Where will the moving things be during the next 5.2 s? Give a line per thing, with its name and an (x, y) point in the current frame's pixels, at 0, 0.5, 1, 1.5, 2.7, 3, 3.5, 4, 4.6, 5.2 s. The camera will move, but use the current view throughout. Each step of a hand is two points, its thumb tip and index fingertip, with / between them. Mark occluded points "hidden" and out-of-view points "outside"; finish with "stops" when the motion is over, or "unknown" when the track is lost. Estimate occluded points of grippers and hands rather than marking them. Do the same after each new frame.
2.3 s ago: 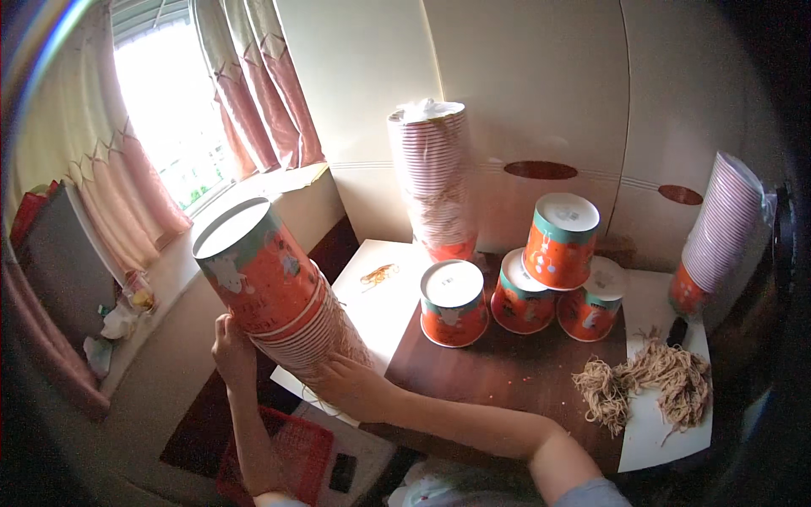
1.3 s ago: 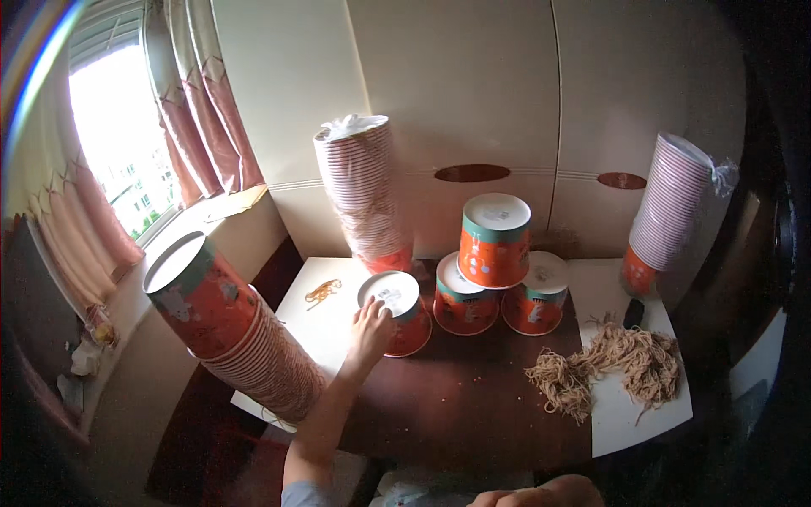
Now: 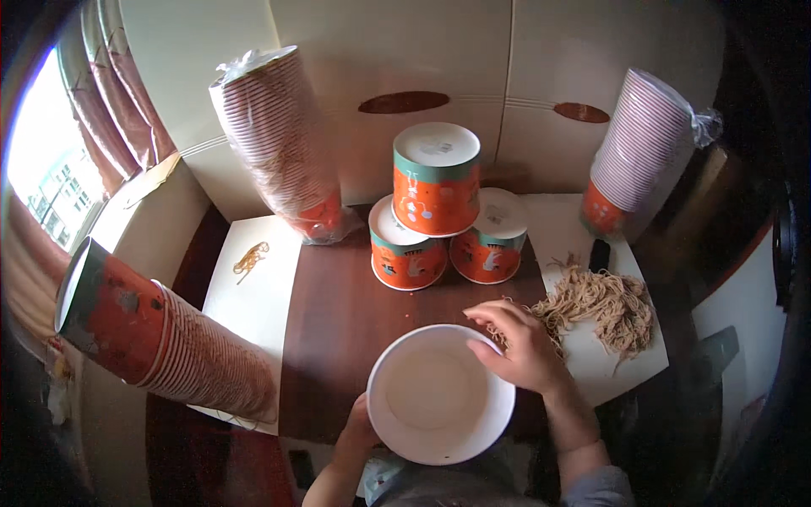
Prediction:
orange paper bucket with white interior: (440, 393) (464, 394) (455, 400) (456, 392) (431, 394) (429, 395) (444, 394) (484, 387) (497, 399) (494, 403)
strand of tan twine: hidden hidden hidden hidden hidden hidden hidden (591, 223) (470, 361) (461, 365)
left hand: (383, 395)/(398, 386) (404, 390)/(406, 375) (424, 352)/(432, 342) (419, 342)/(421, 337) (380, 396)/(376, 368) (376, 402)/(372, 373) (394, 400)/(388, 373) (425, 401)/(407, 365) (451, 375)/(456, 355) (450, 382)/(453, 362)
right hand: (476, 342)/(475, 316) (458, 339)/(463, 335) (443, 348)/(451, 344) (448, 338)/(452, 333) (498, 308)/(494, 307) (496, 315)/(495, 314) (491, 314)/(494, 313) (620, 149)/(609, 142) (477, 360)/(481, 357) (470, 366)/(471, 362)

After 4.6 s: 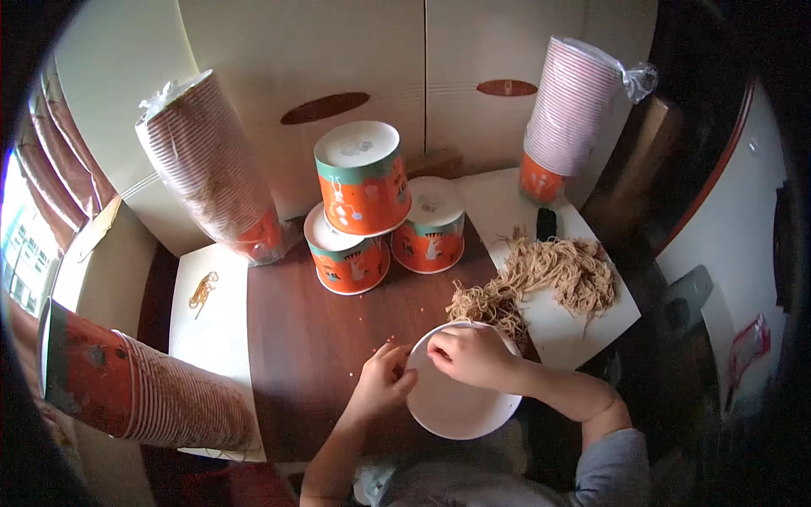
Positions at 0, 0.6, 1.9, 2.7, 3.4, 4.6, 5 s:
orange paper bucket with white interior: (464, 385) (461, 390) (414, 384) (414, 384) (416, 388) (414, 385) (416, 381)
strand of tan twine: (427, 354) (419, 358) (426, 340) (371, 374) (367, 353) (359, 345) (367, 337)
left hand: (413, 371)/(413, 350) (413, 377)/(412, 357) (324, 380)/(327, 378) (318, 362)/(314, 361) (369, 366)/(369, 365) (362, 360)/(345, 327) (349, 339)/(352, 340)
right hand: (434, 351)/(438, 347) (429, 358)/(429, 354) (509, 273)/(515, 257) (404, 369)/(390, 353) (386, 351)/(362, 336) (365, 358)/(362, 350) (382, 338)/(374, 327)

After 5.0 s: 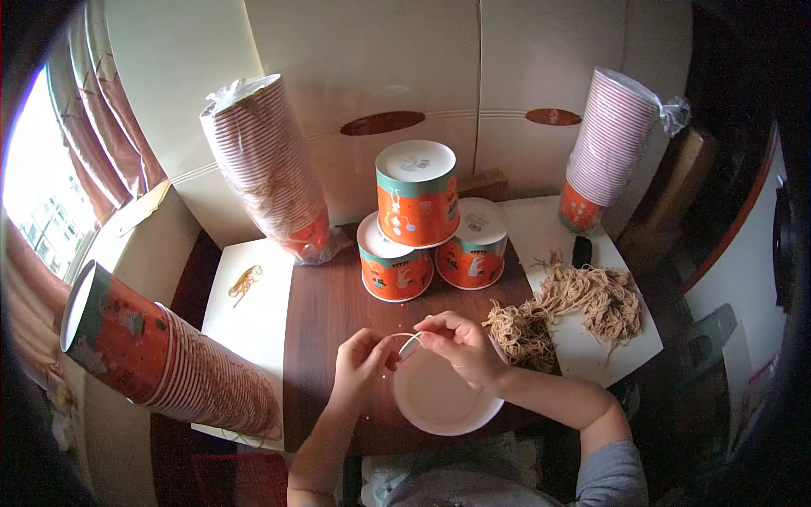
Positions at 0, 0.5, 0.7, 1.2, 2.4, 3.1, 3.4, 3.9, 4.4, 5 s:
orange paper bucket with white interior: (447, 385) (461, 387) (472, 387) (471, 388) (470, 388) (470, 388) (470, 388) (469, 389) (461, 394) (463, 394)
strand of tan twine: (408, 338) (414, 339) (413, 337) (409, 370) (406, 379) (408, 373) (408, 377) stops
left hand: (390, 339)/(393, 340) (418, 363)/(423, 365) (420, 363)/(430, 367) (403, 359)/(408, 361) (400, 390)/(399, 377) (401, 379)/(397, 369) (405, 379)/(403, 369) (400, 380)/(397, 367) (397, 381)/(394, 367) (403, 387)/(404, 377)
right hand: (423, 340)/(417, 330) (409, 310)/(394, 298) (412, 311)/(399, 293) (419, 385)/(424, 376) (416, 372)/(414, 352) (416, 373)/(414, 353) (415, 373)/(414, 353) (417, 371)/(414, 356) (414, 385)/(409, 373) (413, 373)/(412, 369)

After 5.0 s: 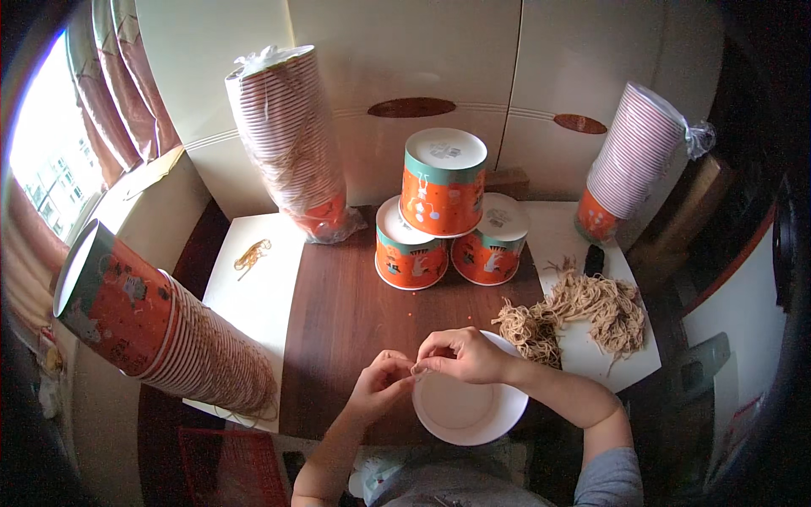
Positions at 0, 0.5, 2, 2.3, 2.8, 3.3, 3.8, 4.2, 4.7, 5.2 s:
orange paper bucket with white interior: (470, 390) (468, 389) (465, 389) (464, 386) (456, 386) (457, 389) (458, 388) (483, 389) (454, 369) (454, 368)
strand of tan twine: (416, 371) (412, 372) (410, 373) (406, 368) (404, 367) (405, 352) (406, 349) (411, 335) (419, 314) (419, 315)
left hand: (410, 378)/(412, 369) (400, 371)/(397, 371) (400, 365)/(399, 371) (389, 360)/(387, 369) (390, 371)/(392, 375) (408, 365)/(403, 351) (406, 366)/(392, 363) (394, 367)/(388, 349) (405, 357)/(399, 341) (402, 351)/(394, 350)
right hand: (423, 365)/(423, 361) (424, 370)/(422, 364) (420, 370)/(419, 365) (421, 367)/(421, 362) (421, 363)/(421, 359) (408, 357)/(398, 344) (401, 334)/(389, 332) (399, 321)/(380, 321) (438, 309)/(415, 306) (443, 291)/(420, 288)

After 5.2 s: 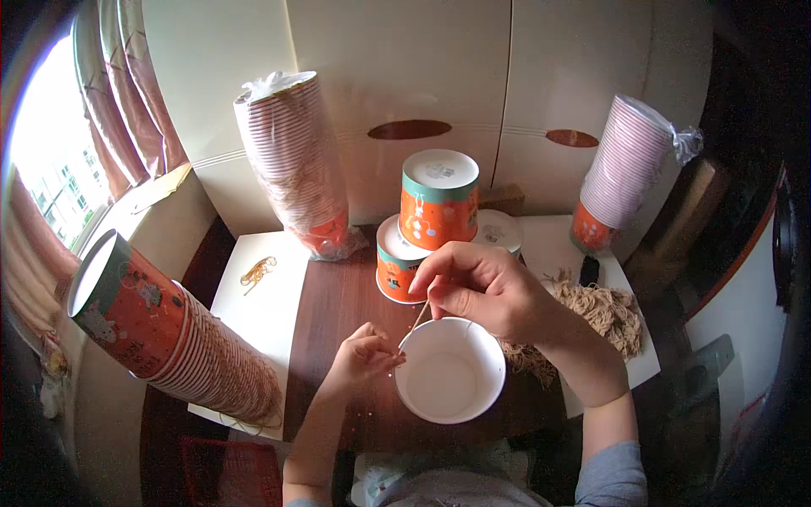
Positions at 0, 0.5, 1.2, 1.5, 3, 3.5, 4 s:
strand of tan twine: (417, 322) (448, 302) (456, 289) (478, 279) (460, 327) (456, 352) (450, 411)
left hand: (402, 358)/(395, 357) (399, 364)/(393, 364) (402, 366)/(400, 359) (404, 367)/(403, 355) (420, 437)/(422, 430) (415, 401)/(411, 407) (408, 397)/(403, 400)
right hand: (435, 296)/(415, 293) (484, 256)/(464, 250) (493, 243)/(477, 233) (527, 235)/(506, 221) (443, 436)/(432, 424) (464, 416)/(457, 415) (483, 404)/(479, 404)

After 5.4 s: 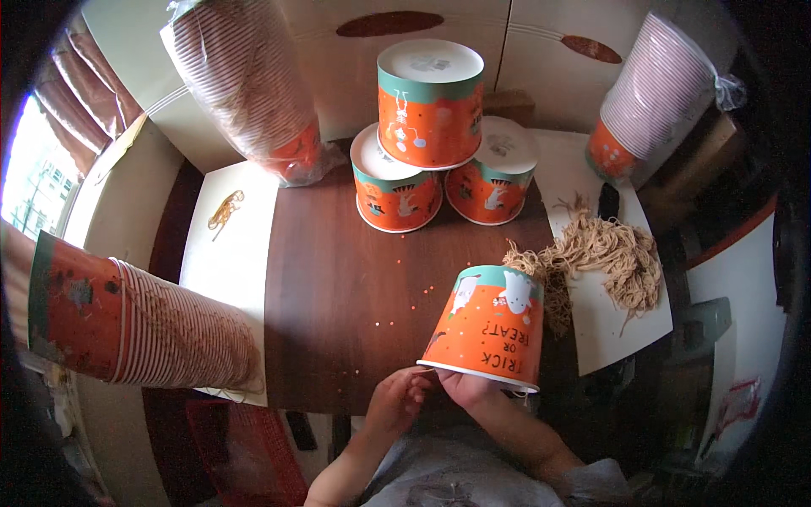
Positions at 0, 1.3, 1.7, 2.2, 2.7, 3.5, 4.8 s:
orange paper bucket with white interior: (488, 328) (496, 311) (490, 314) (490, 312) (484, 306) (457, 346) (401, 336)
strand of tan twine: (522, 398) (548, 375) (520, 365) (518, 363) (512, 339) hidden (431, 302)
left hand: (413, 375)/(426, 372) (422, 358)/(418, 346) (418, 358)/(412, 350) (418, 360)/(414, 353) (412, 358)/(410, 349) (379, 410)/(382, 414) (406, 384)/(402, 378)
right hand: (488, 337)/(462, 328) (449, 361)/(451, 353) (436, 355)/(438, 347) (435, 352)/(436, 346) (433, 359)/(436, 356) (472, 381)/(475, 372) (407, 376)/(414, 367)

